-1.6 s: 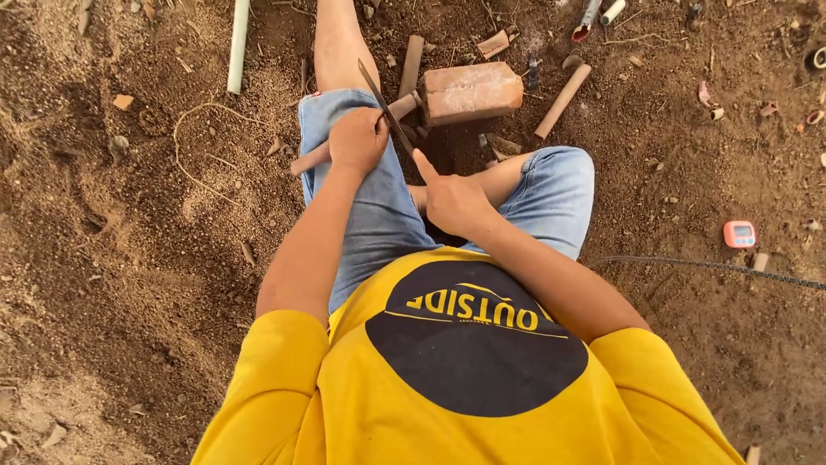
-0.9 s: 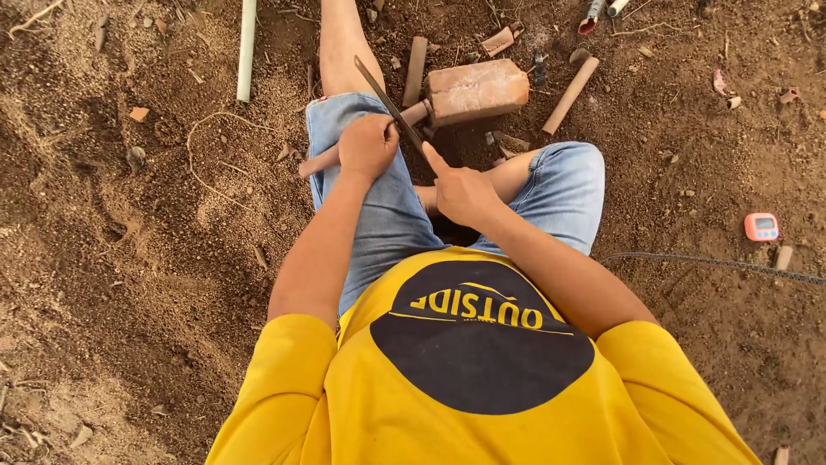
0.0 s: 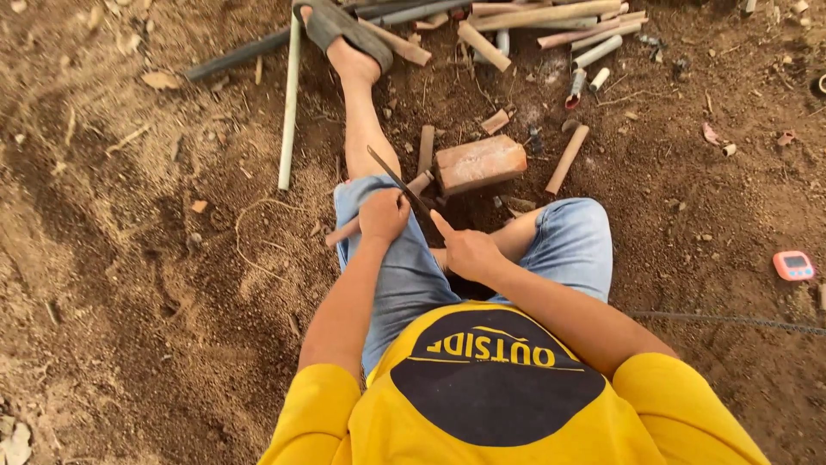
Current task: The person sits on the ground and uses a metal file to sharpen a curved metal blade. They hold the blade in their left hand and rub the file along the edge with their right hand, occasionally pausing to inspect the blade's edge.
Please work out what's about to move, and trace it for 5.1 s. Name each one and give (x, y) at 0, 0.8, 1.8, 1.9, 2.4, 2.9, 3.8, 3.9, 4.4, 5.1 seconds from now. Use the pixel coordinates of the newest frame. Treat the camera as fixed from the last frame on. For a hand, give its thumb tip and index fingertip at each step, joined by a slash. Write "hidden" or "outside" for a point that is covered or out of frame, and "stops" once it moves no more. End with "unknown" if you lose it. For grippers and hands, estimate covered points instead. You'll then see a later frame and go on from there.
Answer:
left hand: (402, 197)/(400, 199) (398, 188)/(394, 191) (400, 200)/(396, 186) (399, 200)/(397, 187) (401, 189)/(397, 189) (394, 187)/(390, 186) (391, 180)/(390, 179) (389, 177)/(389, 178) (387, 179)/(386, 183) (391, 183)/(386, 188)
right hand: (450, 240)/(436, 209) (454, 243)/(438, 211) (449, 233)/(436, 203) (450, 233)/(436, 204) (445, 233)/(435, 204) (440, 229)/(430, 199) (442, 229)/(424, 195) (447, 234)/(428, 198) stops

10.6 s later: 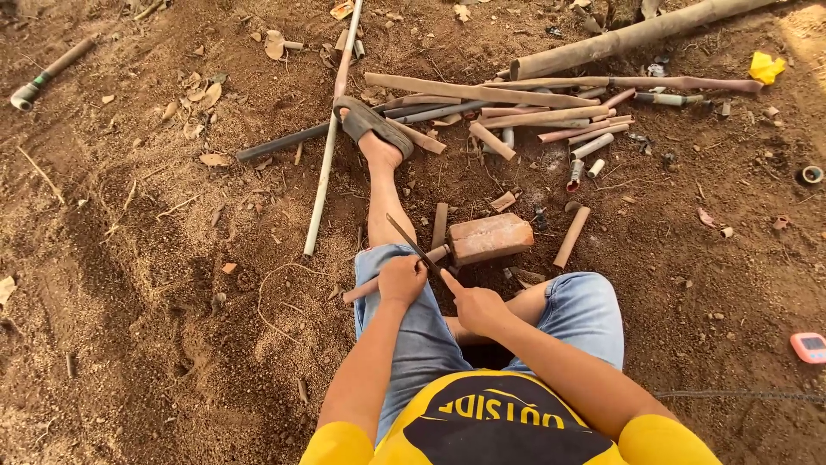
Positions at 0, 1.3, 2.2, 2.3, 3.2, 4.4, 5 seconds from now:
short brownish-pink pipe: (396, 274) (390, 277) (394, 282) (394, 282) (384, 262) (399, 265) (442, 210)
long thin metal file blade with black handle: (418, 251) (421, 253) (425, 263) (425, 263) (427, 255) (439, 261) (456, 187)
left hand: (421, 262)/(416, 266) (417, 266)/(412, 267) (420, 270)/(414, 269) (421, 271)/(413, 274) (413, 252)/(397, 254) (417, 266)/(407, 264) (439, 189)/(458, 204)
right hand: (459, 298)/(445, 270) (459, 304)/(442, 276) (468, 313)/(455, 286) (468, 314)/(456, 286) (471, 304)/(466, 279) (485, 315)/(480, 287) (520, 235)/(506, 210)

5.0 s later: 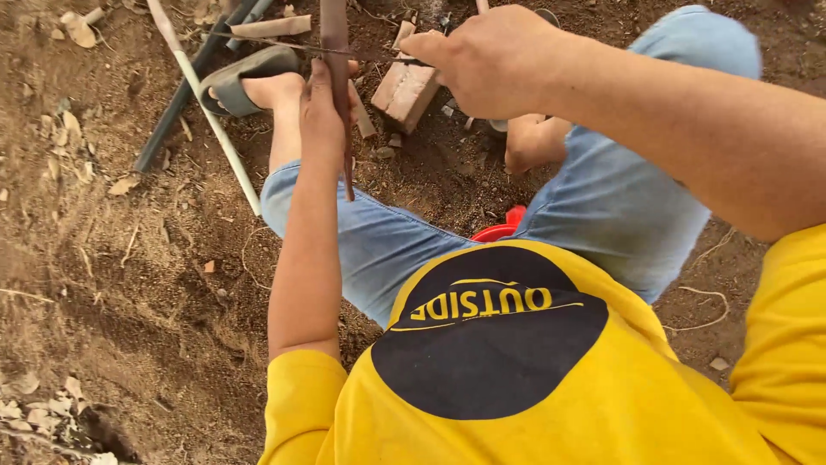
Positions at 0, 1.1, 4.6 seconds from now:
short brownish-pink pipe: (339, 90) (253, 69) hidden
left hand: (314, 64)/(355, 67) (265, 60)/(263, 51) (332, 46)/outside
right hand: (452, 74)/(417, 45) (458, 126)/(426, 106) (398, 136)/(334, 121)

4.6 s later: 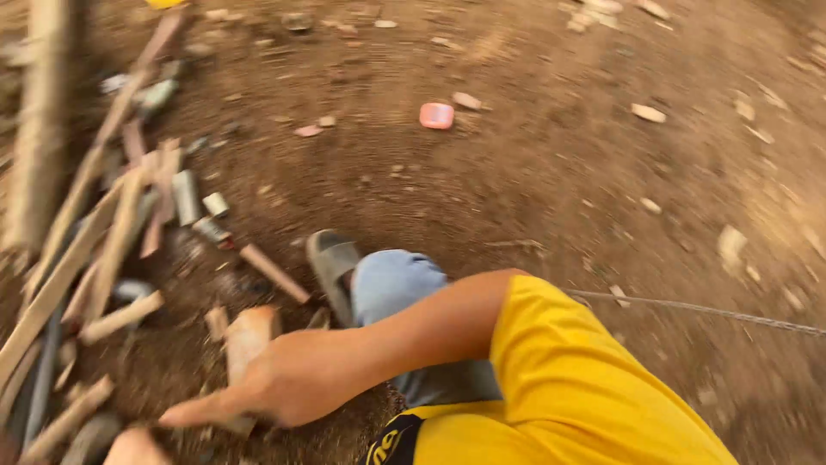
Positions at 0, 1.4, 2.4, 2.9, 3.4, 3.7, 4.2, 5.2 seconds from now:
short brownish-pink pipe: hidden outside outside (163, 451) (151, 452) outside (201, 425) (201, 408)
long thin metal file blade with black handle: hidden (30, 454) (181, 428) (134, 443) (145, 448) (115, 459) (50, 460) (72, 448)
left hand: (139, 389)/(75, 341) (65, 455)/outside (116, 449)/outside (153, 426)/(164, 450) (180, 451)/(149, 452) (126, 458)/outside (200, 432)/(196, 456) (216, 424)/(222, 447)
right hand: (262, 377)/(192, 425) (325, 383)/(250, 401) (342, 387)/(253, 411) (328, 398)/(246, 416) (323, 400)/(244, 420) (319, 411)/(245, 427) (321, 406)/(227, 414) (317, 400)/(228, 410)

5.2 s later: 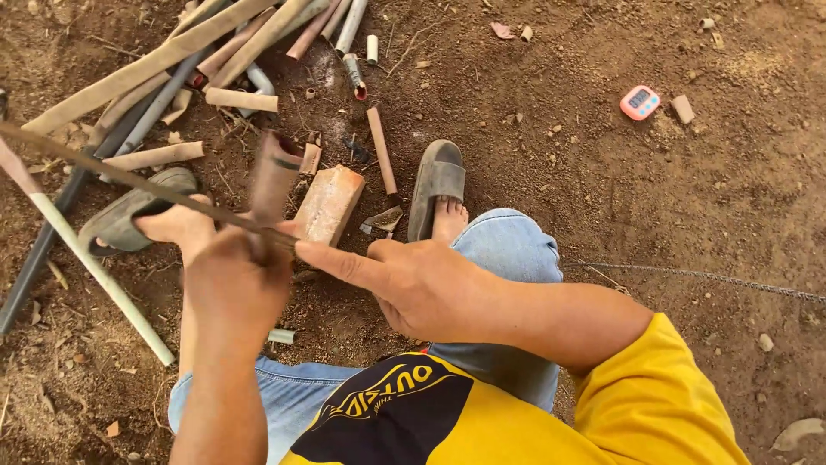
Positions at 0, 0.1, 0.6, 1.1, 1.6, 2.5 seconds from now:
short brownish-pink pipe: (265, 220) (269, 217) (200, 215) (261, 226) (258, 226) (210, 229)
long thin metal file blade with black handle: (168, 194) (168, 182) (161, 219) (270, 237) (276, 232) (242, 205)
left hand: (270, 242)/(265, 263) (267, 237)/(259, 259) (206, 226)/(206, 173) (257, 251)/(253, 246) (274, 229)/(244, 220) (229, 299)/(187, 268)
right hand: (379, 286)/(308, 247) (383, 285)/(312, 244) (387, 308)/(301, 267) (393, 301)/(328, 254) (387, 278)/(313, 241) (352, 232)/(277, 199)

